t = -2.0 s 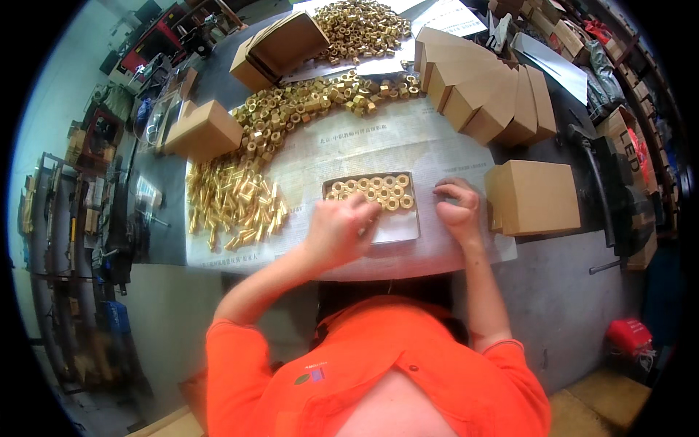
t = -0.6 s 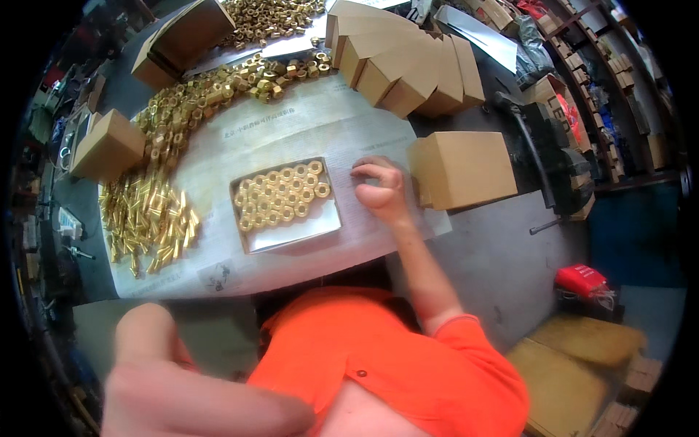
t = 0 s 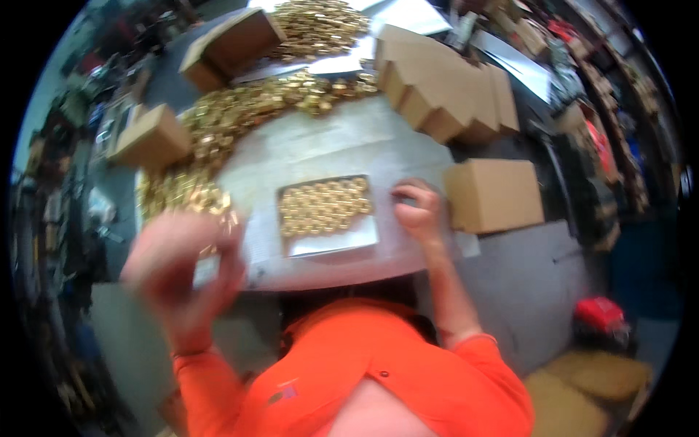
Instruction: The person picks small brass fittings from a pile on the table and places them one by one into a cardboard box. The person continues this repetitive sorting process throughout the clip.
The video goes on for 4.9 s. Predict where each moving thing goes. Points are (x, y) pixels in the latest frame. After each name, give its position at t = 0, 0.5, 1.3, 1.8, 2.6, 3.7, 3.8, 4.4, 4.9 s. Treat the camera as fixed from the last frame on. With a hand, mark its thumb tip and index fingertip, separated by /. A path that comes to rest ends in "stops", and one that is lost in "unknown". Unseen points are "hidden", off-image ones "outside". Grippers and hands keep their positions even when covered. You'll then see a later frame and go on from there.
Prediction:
brass hex nut: hidden (226, 139) (358, 221) (362, 214) (357, 219) stops
brass hex nut: hidden hidden hidden hidden (225, 141) (249, 161) (249, 162) (365, 229) (367, 227)
left hand: (228, 244)/(225, 225) (235, 148)/(229, 144) (360, 231)/(353, 230) (363, 227)/(351, 225) (238, 153)/(230, 151) (253, 165)/(248, 164) (254, 165)/(249, 165) (356, 240)/(360, 234) (356, 241)/(363, 233)
right hand: (402, 205)/(397, 193) (407, 203)/(400, 191) (403, 204)/(397, 191) (402, 204)/(397, 193) (402, 204)/(398, 193) (406, 230)/(400, 204) (412, 220)/(408, 196) (416, 210)/(410, 194) (416, 210)/(410, 194)

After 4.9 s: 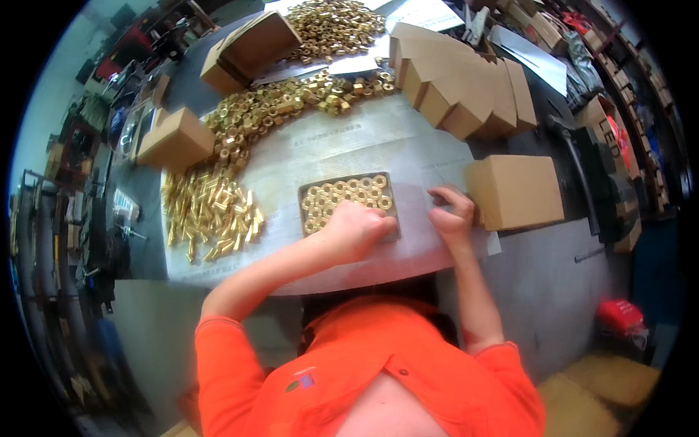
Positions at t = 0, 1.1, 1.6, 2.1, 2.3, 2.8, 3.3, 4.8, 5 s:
brass hex nut: hidden (270, 123) (280, 164) (279, 164) (275, 169) (374, 232) stops
brass hex nut: hidden hidden hidden hidden hidden hidden hidden (245, 152) (268, 170)
left hand: (379, 237)/(385, 229) (276, 130)/(271, 131) (283, 148)/(275, 158) (284, 169)/(278, 165) (282, 172)/(277, 172) (372, 239)/(370, 236) (376, 237)/(373, 228) (240, 170)/(242, 167) (268, 168)/(263, 175)

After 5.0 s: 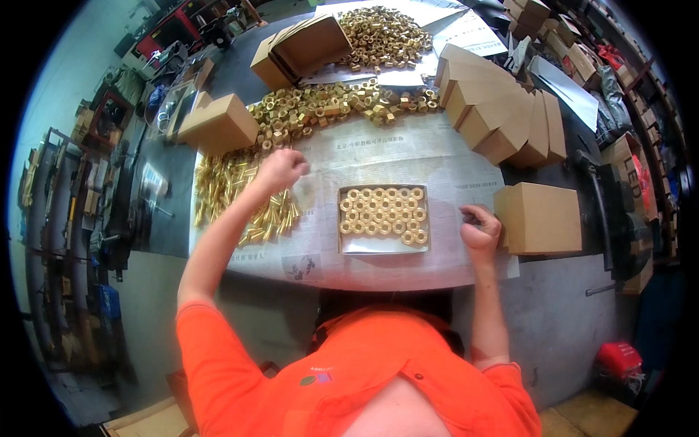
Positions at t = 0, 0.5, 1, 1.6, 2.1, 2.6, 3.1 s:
brass hex nut: (304, 168) (324, 170) (316, 171) (389, 240) (395, 238) stops
brass hex nut: hidden hidden hidden hidden hidden (285, 146) (321, 171)
left hand: (305, 167)/(300, 173) (325, 161)/(318, 164) (326, 176)/(321, 175) (391, 246)/(386, 243) (393, 247)/(390, 242) (291, 154)/(285, 153) (317, 165)/(317, 170)

